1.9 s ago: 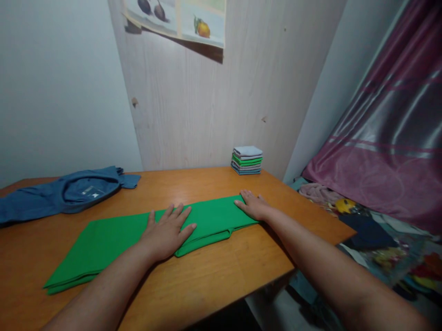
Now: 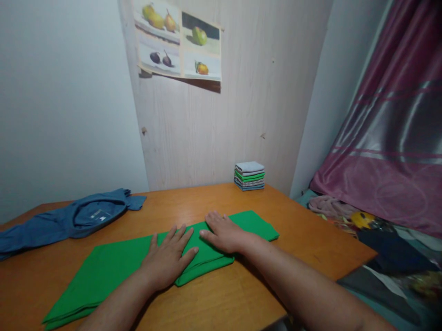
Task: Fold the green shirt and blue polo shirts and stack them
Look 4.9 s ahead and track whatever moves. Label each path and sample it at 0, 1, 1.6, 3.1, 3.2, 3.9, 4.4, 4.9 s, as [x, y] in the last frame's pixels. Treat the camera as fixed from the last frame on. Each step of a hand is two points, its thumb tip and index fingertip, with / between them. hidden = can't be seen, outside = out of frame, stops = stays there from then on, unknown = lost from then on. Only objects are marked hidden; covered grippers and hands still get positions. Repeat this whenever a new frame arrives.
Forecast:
right hand: [201, 233]/[206, 216] [204, 239]/[202, 222] [201, 243]/[204, 224] stops

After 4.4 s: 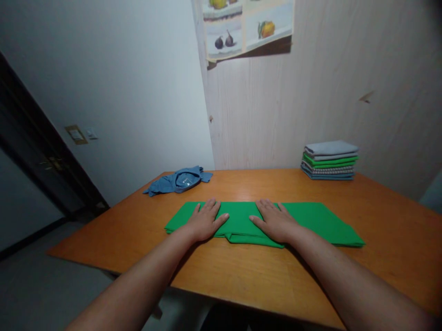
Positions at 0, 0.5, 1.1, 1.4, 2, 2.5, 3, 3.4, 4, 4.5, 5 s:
green shirt: [246, 221] [246, 221] [246, 221] [246, 221] [251, 220] [246, 221] [247, 222] [243, 221] [264, 223] [277, 219] [270, 218]
left hand: [228, 218]/[222, 204] [190, 204]/[186, 202] [191, 211]/[179, 212] [188, 210]/[180, 208] [209, 192]/[208, 192] [187, 203]/[190, 202] [188, 205]/[188, 206] [193, 199]/[193, 198] [223, 195]/[217, 197] [245, 205]/[238, 204] [220, 194]/[222, 191]

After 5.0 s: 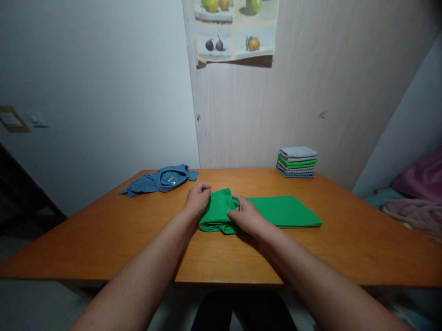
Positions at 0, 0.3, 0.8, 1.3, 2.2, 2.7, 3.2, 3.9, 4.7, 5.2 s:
green shirt: [257, 211] [257, 211] [257, 211] [254, 212] [252, 213] [255, 214] [252, 214] [240, 215] stops
left hand: [212, 192]/[213, 190] [226, 201]/[231, 197] [236, 206]/[234, 200] [239, 213]/[235, 203] [242, 219]/[235, 202] stops

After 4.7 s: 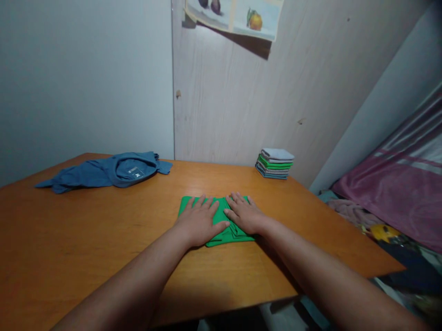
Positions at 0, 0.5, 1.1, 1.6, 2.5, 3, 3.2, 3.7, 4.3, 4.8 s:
green shirt: [220, 219] [222, 219] [223, 218] [217, 212] [201, 216] [223, 213] [222, 212] [225, 212] stops
left hand: [231, 224]/[220, 204] [229, 221]/[220, 205] [231, 222]/[223, 204] [224, 218]/[222, 204] [195, 193]/[191, 196] [214, 207]/[206, 213] [212, 202]/[207, 212] [209, 207]/[208, 197] [206, 205]/[208, 206] [198, 197]/[203, 194]
right hand: [225, 212]/[227, 198] [254, 206]/[256, 202] [252, 214]/[263, 221] [229, 211]/[237, 189] [201, 245]/[196, 218] [249, 208]/[244, 194] [227, 226]/[222, 202] [239, 214]/[232, 199] [236, 233]/[221, 217] [229, 243]/[217, 223]

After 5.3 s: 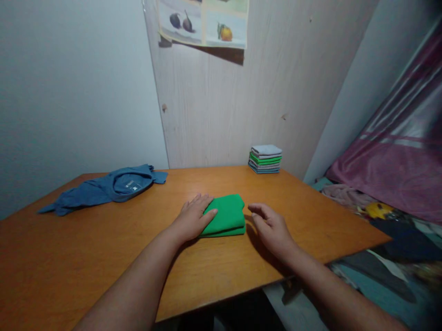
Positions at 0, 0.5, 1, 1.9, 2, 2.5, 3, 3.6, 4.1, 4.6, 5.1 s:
green shirt: [221, 216] [224, 214] [223, 212] [217, 215] [216, 216] [220, 219] [219, 216] [222, 217] [220, 211] [221, 218] [234, 230]
left hand: [216, 211]/[213, 198] [232, 232]/[230, 205] [226, 229]/[232, 209] [196, 201]/[199, 195] [200, 195]/[201, 189] [219, 212]/[214, 200] [219, 212]/[215, 200] [213, 222]/[216, 218] [211, 226]/[218, 214] [210, 202]/[209, 191] [223, 222]/[220, 204]
right hand: [254, 215]/[247, 209] [241, 229]/[243, 231] [240, 229]/[242, 230] [221, 209]/[224, 198] [221, 209]/[224, 198] [222, 212]/[223, 199] [222, 222]/[219, 206] [234, 238]/[223, 211] [235, 217]/[223, 202] [235, 215]/[230, 190] [246, 207]/[241, 204]

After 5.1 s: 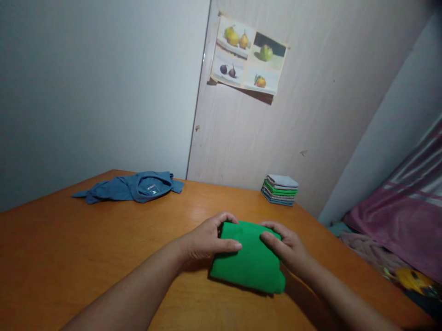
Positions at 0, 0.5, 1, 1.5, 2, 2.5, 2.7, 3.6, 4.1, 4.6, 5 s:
green shirt: [248, 257] [245, 255] [261, 254] [254, 278] [236, 243] [228, 218] [227, 217] [238, 215] [244, 243] [249, 232] [250, 239]
left hand: [241, 246]/[237, 226] [238, 227]/[230, 225] [221, 203]/[236, 218] [233, 220]/[244, 246] [234, 224]/[242, 222] [221, 207]/[228, 209] [219, 205]/[228, 211] [232, 230]/[234, 207] [240, 267]/[258, 247] [218, 208]/[227, 212] [229, 218]/[233, 214]
right hand: [263, 235]/[257, 231] [261, 235]/[257, 231] [267, 228]/[253, 230] [258, 238]/[251, 239] [259, 195]/[252, 200] [238, 227]/[229, 229] [237, 228]/[229, 229] [256, 223]/[243, 227] [253, 240]/[248, 241] [267, 236]/[258, 230] [264, 241]/[257, 237]

